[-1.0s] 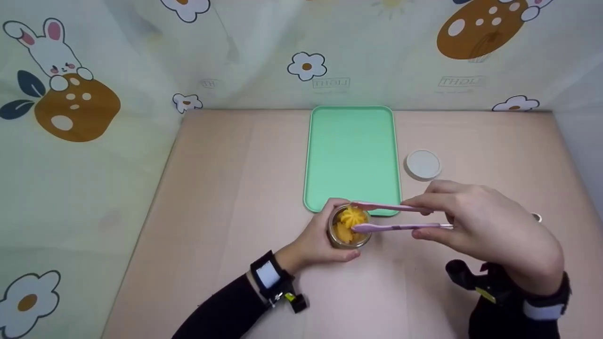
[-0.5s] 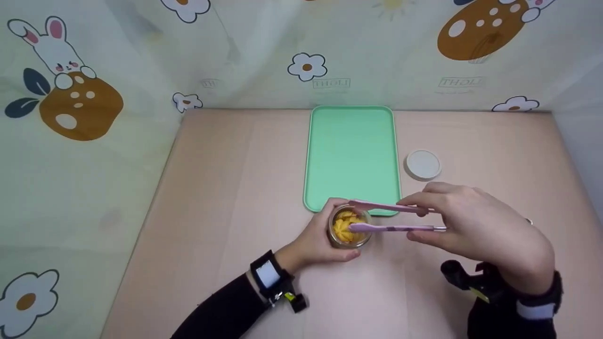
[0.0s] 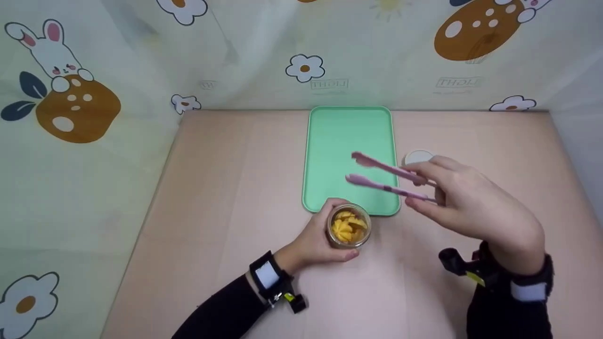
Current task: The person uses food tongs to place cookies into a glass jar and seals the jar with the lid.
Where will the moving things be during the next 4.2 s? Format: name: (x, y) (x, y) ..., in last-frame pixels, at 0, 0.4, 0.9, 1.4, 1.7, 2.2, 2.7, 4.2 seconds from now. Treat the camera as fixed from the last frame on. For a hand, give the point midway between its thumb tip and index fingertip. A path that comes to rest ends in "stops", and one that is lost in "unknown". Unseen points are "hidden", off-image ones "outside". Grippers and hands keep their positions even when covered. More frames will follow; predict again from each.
pink-tipped metal food tongs: (415, 186) (390, 154) (380, 163) (378, 166) stops
round white jar lid: (420, 162) (420, 162) (420, 162) (420, 162) (420, 162) (420, 162) (420, 162) (367, 196)
right hand: (399, 192) (383, 156) (373, 162) (370, 168) (369, 168) (370, 165) (403, 150) (356, 201)

